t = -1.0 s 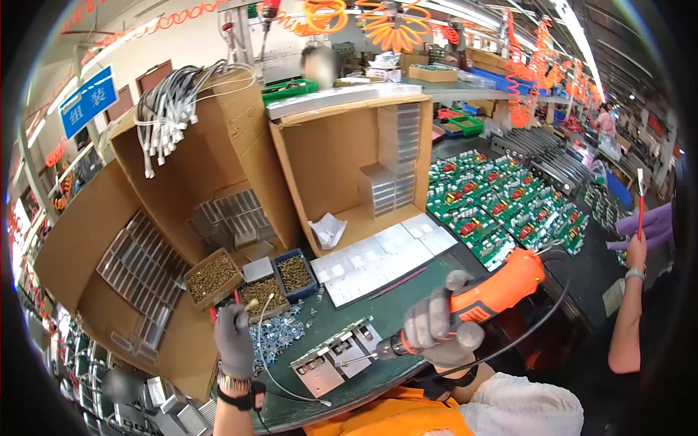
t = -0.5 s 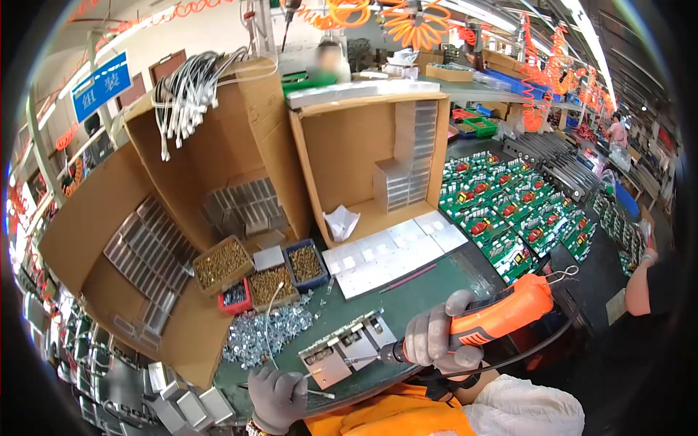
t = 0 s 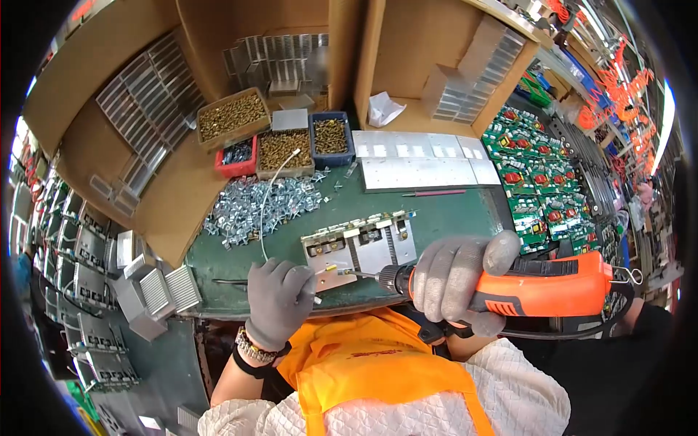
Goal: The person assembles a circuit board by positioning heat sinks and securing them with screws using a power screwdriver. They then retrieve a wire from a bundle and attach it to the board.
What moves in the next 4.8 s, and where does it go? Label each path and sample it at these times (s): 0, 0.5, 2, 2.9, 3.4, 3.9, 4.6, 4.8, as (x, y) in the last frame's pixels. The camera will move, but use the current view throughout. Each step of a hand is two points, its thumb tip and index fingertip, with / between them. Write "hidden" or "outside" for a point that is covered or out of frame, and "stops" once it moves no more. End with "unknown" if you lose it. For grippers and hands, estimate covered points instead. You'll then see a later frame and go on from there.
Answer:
orange power screwdriver: (513, 288) (462, 308) (378, 364) (433, 282) (474, 221) (454, 220) (471, 247) (453, 244)
brass screw: (330, 268) (313, 266) (286, 277) hidden hidden hidden hidden hidden
left hand: (307, 276)/(306, 277) (294, 274)/(293, 272) stops
right hand: (492, 341)/(490, 269) (425, 355)/(406, 297) (342, 377)/(325, 306) (410, 341)/(335, 249) (461, 241)/(456, 235) (449, 237)/(433, 238) (461, 266)/(444, 245) (446, 265)/(433, 245)

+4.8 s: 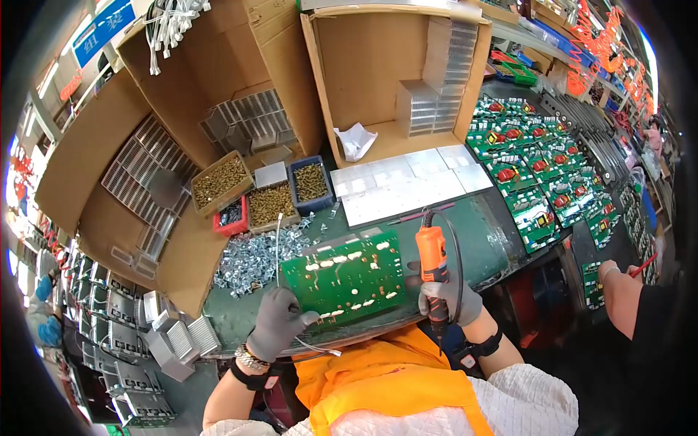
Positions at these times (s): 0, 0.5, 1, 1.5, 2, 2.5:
orange power screwdriver: (433, 267) (433, 265) (423, 255) (510, 280) (559, 308) (550, 306)
left hand: (318, 319)/(297, 309) (263, 278)/(264, 269) (233, 180)/(234, 179) (234, 182)/(233, 176) (322, 346)/(319, 339) (352, 351)/(349, 344)
right hand: (426, 290)/(415, 271) (423, 287)/(415, 268) (410, 280)/(407, 261) (475, 295)/(494, 250) (537, 346)/(554, 261) (527, 352)/(526, 274)

